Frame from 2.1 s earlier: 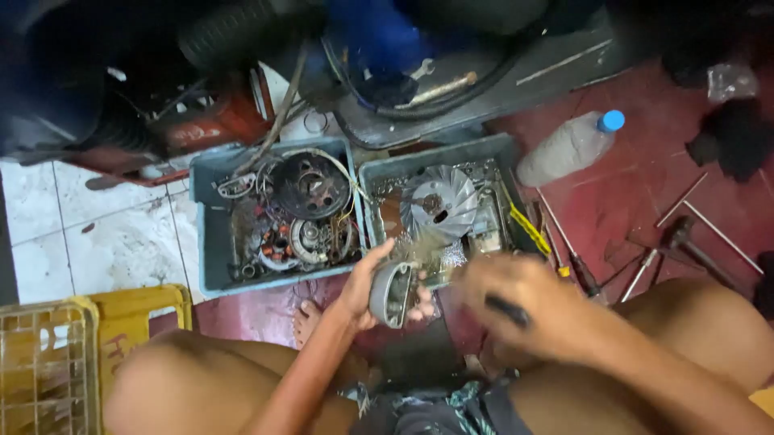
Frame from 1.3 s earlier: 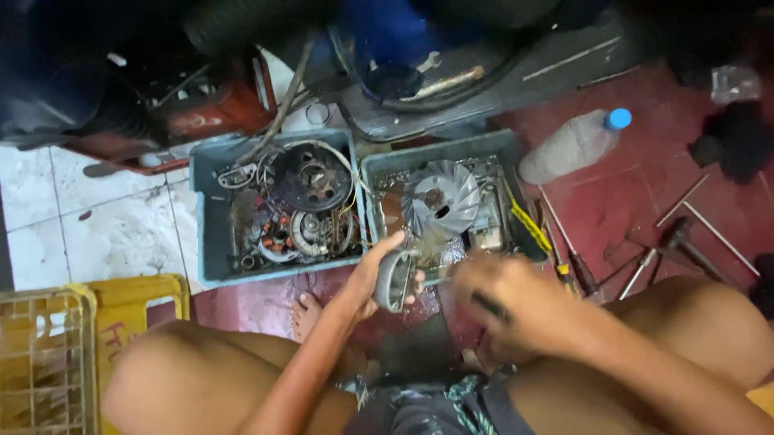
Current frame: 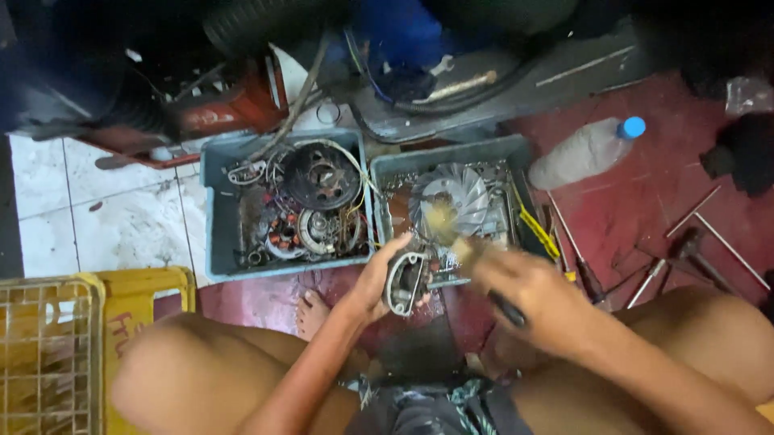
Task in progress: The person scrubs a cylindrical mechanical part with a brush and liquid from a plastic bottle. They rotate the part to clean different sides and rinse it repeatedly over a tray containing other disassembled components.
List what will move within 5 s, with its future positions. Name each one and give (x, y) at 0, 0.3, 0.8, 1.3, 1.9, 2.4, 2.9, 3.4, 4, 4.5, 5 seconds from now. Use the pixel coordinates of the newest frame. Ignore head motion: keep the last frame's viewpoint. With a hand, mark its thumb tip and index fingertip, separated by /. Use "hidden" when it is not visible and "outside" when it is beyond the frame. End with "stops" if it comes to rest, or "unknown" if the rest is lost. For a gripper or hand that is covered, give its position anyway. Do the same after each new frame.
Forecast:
paintbrush with black-tipped handle: (476, 266) (486, 253) (464, 304) (450, 368) (453, 340) (447, 362) (453, 308) (470, 268) (467, 286) (474, 262) (460, 325)
left hand: (413, 235)/(424, 253) (414, 234)/(432, 259) (408, 233)/(427, 253) (419, 245)/(433, 266) (414, 242)/(425, 267) (414, 244)/(427, 266) (409, 239)/(418, 267) (413, 242)/(417, 269) (415, 240)/(429, 259) (413, 235)/(422, 258) (410, 236)/(408, 258)
right hand: (498, 305)/(466, 275) (502, 287)/(474, 251) (468, 326)/(458, 327) (444, 391)/(441, 394) (451, 359)/(445, 360) (442, 383)/(435, 389) (452, 342)/(453, 342) (486, 298)/(454, 274) (467, 312)/(449, 305) (488, 291)/(459, 267) (456, 328)/(453, 333)

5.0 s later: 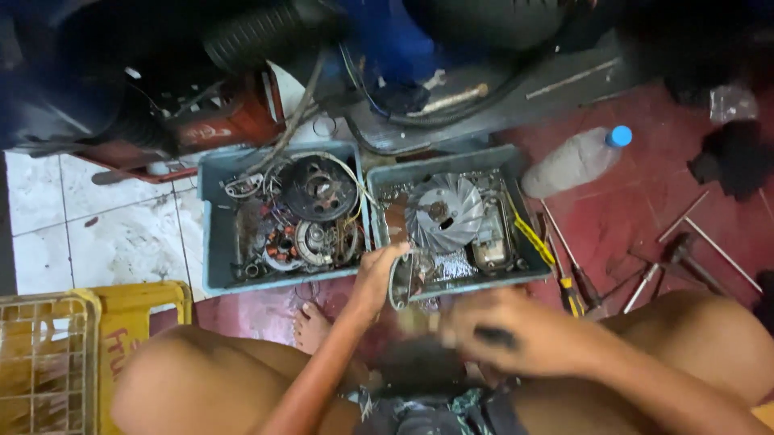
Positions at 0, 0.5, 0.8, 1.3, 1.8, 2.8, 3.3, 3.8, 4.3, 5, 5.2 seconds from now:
gray metal housing: (403, 280) (390, 262) (413, 243) (406, 222) (391, 217) (382, 220) (397, 225) (393, 226) (388, 230) (397, 227) (391, 219)
paintbrush with black-tipped handle: (457, 329) (461, 288) (515, 279) (497, 252) (469, 269) (468, 287) (463, 286) (478, 277) (472, 282) (493, 272) (490, 287)
left hand: (405, 243)/(404, 265) (359, 229)/(390, 236) (411, 220)/(410, 214) (391, 204)/(402, 200) (384, 204)/(392, 208) (367, 216)/(375, 220) (383, 218)/(381, 201) (384, 213)/(386, 198) (371, 208)/(388, 204) (400, 208)/(403, 199) (375, 193)/(403, 191)
right hand: (453, 332)/(450, 337) (461, 297)/(442, 300) (498, 279)/(490, 290) (484, 245)/(471, 252) (451, 274)/(447, 268) (453, 291)/(447, 287) (443, 290)/(448, 289) (457, 277)/(454, 269) (458, 291)/(450, 275) (478, 277)/(474, 266) (472, 303)/(462, 286)

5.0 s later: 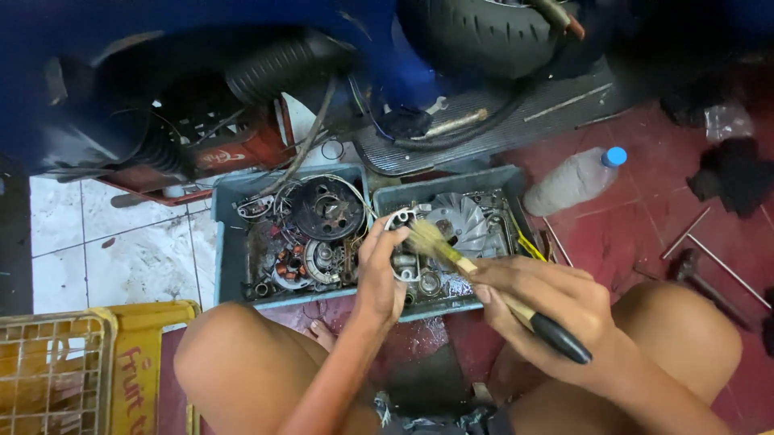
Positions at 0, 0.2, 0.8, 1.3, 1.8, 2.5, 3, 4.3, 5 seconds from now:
paintbrush with black-tipped handle: (496, 289) (494, 303) (522, 298) (516, 288) (516, 283) (524, 260) (522, 274) (510, 266) (500, 291)
left hand: (408, 230)/(411, 222) (384, 215)/(410, 214) (393, 218)/(433, 232) (393, 222)/(429, 236) (402, 230)/(415, 225) (420, 236)/(440, 246) (391, 221)/(432, 227) (397, 224)/(423, 242) (378, 219)/(418, 237)
right hand: (482, 294)/(478, 283) (477, 319)/(467, 303) (504, 303)/(497, 304) (503, 301)/(498, 290) (502, 288)/(491, 286) (513, 256)/(500, 254) (507, 265)/(505, 280) (503, 266)/(487, 258) (491, 289)/(487, 302)

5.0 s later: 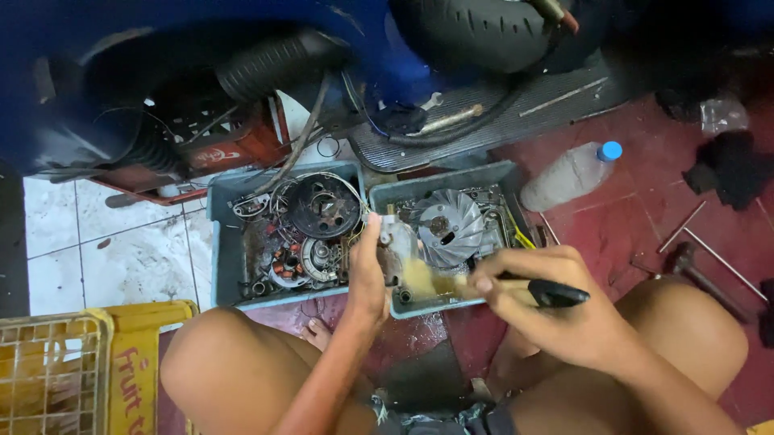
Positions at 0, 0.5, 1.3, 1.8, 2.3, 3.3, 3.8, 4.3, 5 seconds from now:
gray metal housing: (398, 251) (395, 251) (398, 256) (387, 249) (379, 249) (400, 256) (399, 252) (401, 255) (409, 271)
paintbrush with black-tipped handle: (493, 286) (498, 272) (471, 301) (461, 308) (468, 313) (484, 295) (493, 285) (495, 294) (496, 250)
left hand: (372, 216)/(413, 233) (371, 214)/(408, 217) (387, 220)/(414, 233) (369, 218)/(398, 226) (325, 228)/(393, 227) (374, 230)/(402, 231) (374, 231)/(400, 247) (372, 230)/(392, 258) (407, 240)/(419, 243)
right hand: (485, 284)/(481, 297) (486, 273)/(471, 269) (467, 321)/(451, 313) (447, 324)/(437, 304) (453, 320)/(444, 305) (475, 298)/(464, 297) (483, 286)/(470, 282) (485, 299)/(474, 302) (487, 252)/(477, 252)

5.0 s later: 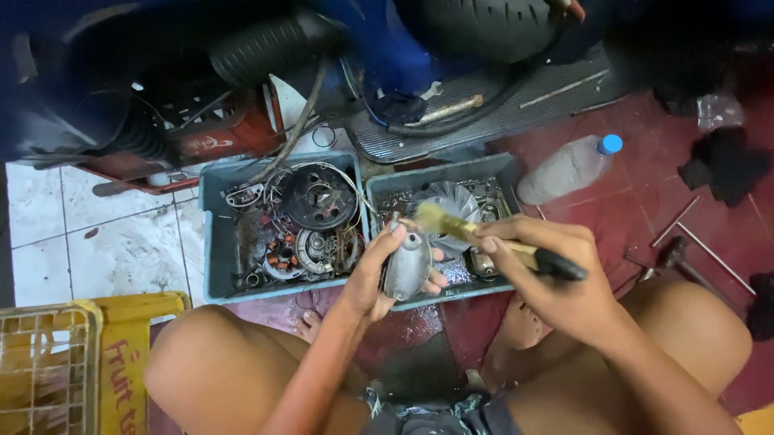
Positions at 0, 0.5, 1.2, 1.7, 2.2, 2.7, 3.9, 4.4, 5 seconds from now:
gray metal housing: (408, 263) (396, 258) (391, 252) (391, 249) (392, 250) (387, 246) (403, 264) stops
paintbrush with black-tipped handle: (498, 242) (522, 274) (517, 317) (513, 283) hidden (503, 305) (543, 243) (525, 279) (527, 262)
left hand: (406, 231)/(418, 234) (390, 233)/(401, 229) (376, 223)/(397, 222) (382, 215)/(418, 212) (381, 215)/(409, 229) (369, 214)/(408, 214) (402, 228)/(430, 242) (404, 227)/(415, 233) (395, 228)/(416, 241)
right hand: (490, 244)/(479, 244) (499, 263)/(491, 262) (482, 290)/(470, 287) (505, 264)/(496, 265) (496, 289)/(493, 292) (474, 307)/(462, 301) (504, 255)/(496, 249) (492, 288)/(486, 291) (479, 272)/(478, 269)

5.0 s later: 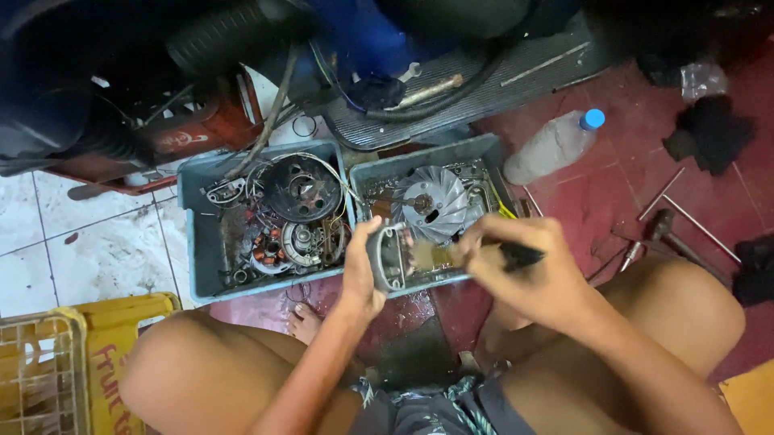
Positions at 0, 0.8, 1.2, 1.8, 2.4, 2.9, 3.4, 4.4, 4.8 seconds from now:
gray metal housing: (388, 257) (340, 273) (359, 288) (370, 280) (367, 271) (355, 258) (355, 262) (364, 255) (370, 263)
paintbrush with black-tipped handle: (476, 255) (507, 235) (488, 271) (451, 248) (451, 248) (451, 248) (451, 248) hidden hidden
plastic bottle with blue cap: (553, 147) (553, 147) (553, 147) (563, 144) (651, 103) (573, 178) (509, 235) (518, 229) (521, 236)
left hand: (376, 218)/(399, 229) (322, 234)/(354, 241) (346, 253)/(373, 261) (362, 247)/(375, 250) (353, 234)/(375, 235) (333, 220)/(363, 226) (327, 225)/(365, 228) (331, 225)/(369, 225) (342, 232)/(379, 231)
right hand: (458, 258)/(458, 256) (501, 237)/(508, 219) (479, 299)/(484, 264) (522, 162)/(598, 143) (612, 117)/(707, 113) (553, 189)/(568, 174) (508, 258)/(526, 225) (502, 250)/(448, 210) (497, 257)/(439, 222)

